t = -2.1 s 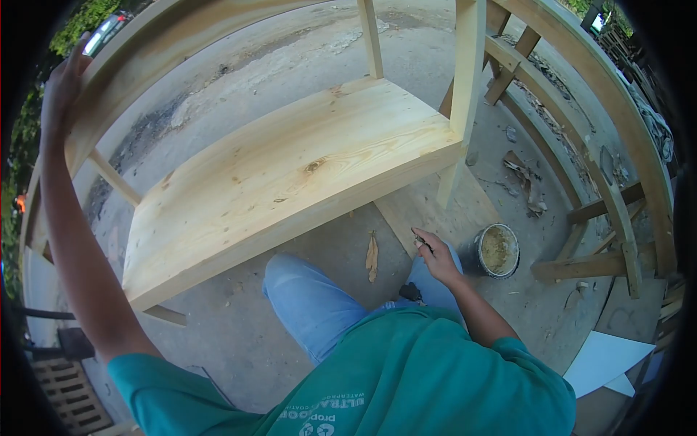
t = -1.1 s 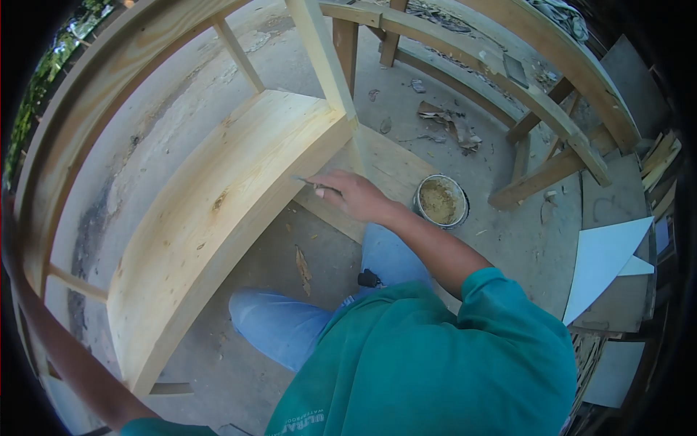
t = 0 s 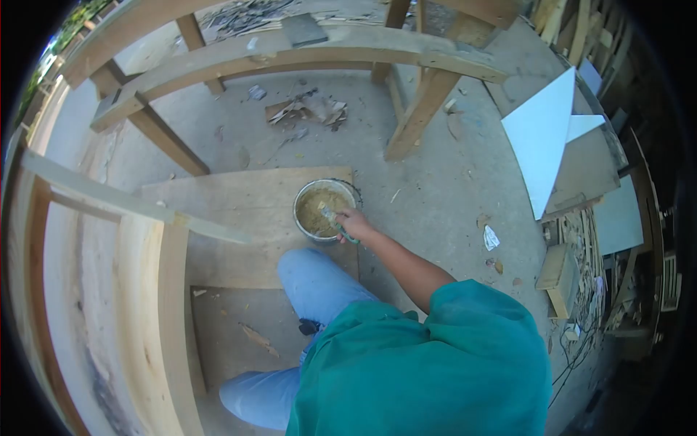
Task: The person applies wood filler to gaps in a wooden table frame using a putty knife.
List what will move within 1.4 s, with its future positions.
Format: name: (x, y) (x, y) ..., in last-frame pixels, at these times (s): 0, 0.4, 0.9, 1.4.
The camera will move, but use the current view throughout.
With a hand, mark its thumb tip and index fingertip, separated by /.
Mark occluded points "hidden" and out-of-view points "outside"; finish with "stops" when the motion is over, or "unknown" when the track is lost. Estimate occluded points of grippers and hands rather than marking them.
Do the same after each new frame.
putty knife with green handle: (337, 219) (339, 221) (341, 223) (323, 214)

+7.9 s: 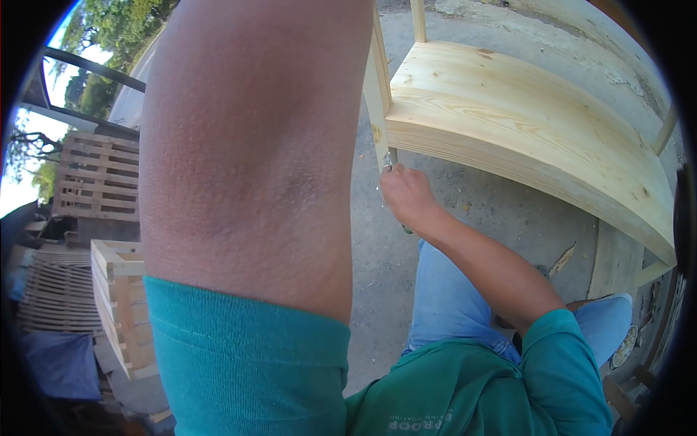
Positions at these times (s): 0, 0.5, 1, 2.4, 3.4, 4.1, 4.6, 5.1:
pine table with lower shelf: hidden hidden hidden (616, 109) (614, 75) (563, 93) (553, 86) (556, 82)

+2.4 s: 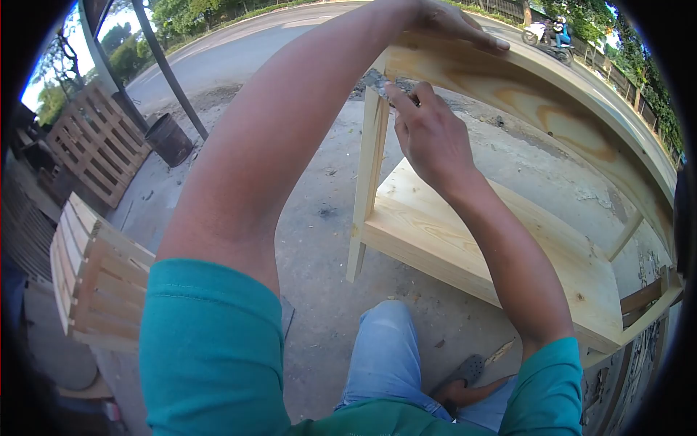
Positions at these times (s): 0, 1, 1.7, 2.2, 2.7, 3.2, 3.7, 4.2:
putty knife with green handle: (387, 89) (585, 110) (516, 81) (454, 51) (456, 44) (461, 35) (455, 31) (459, 54)
pine table with lower shelf: (495, 240) (501, 220) (483, 225) (478, 220) (480, 217) (480, 220) stops
left hand: (505, 48)/(483, 50) (492, 17)/(476, 31) (398, 102)/(371, 81) (398, 101)/(375, 86) (397, 100)/(377, 91) stops
right hand: (405, 122)/(394, 91) (569, 123)/(581, 94) (524, 106)/(520, 72) (484, 80)/(456, 51) (490, 65)/(462, 45) (494, 49)/(476, 38) (482, 38)/(481, 38) (486, 66)/(478, 60)

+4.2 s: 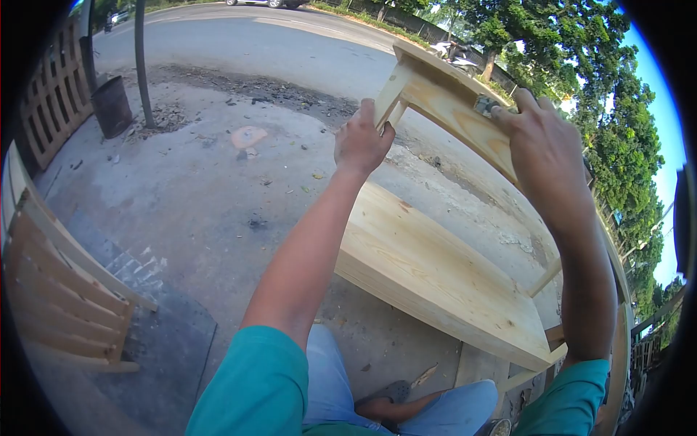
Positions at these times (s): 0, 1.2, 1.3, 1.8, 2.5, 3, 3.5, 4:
putty knife with green handle: (490, 109) (393, 88) (392, 94) (399, 84) (398, 80) (424, 138) (440, 101) (452, 167)
right hand: (513, 129)/(503, 120) (399, 110)/(403, 108) (399, 118)/(401, 115) (398, 104)/(406, 93) (397, 98)/(404, 90) (424, 156)/(429, 143) (438, 121)/(447, 112) (464, 176)/(460, 156)

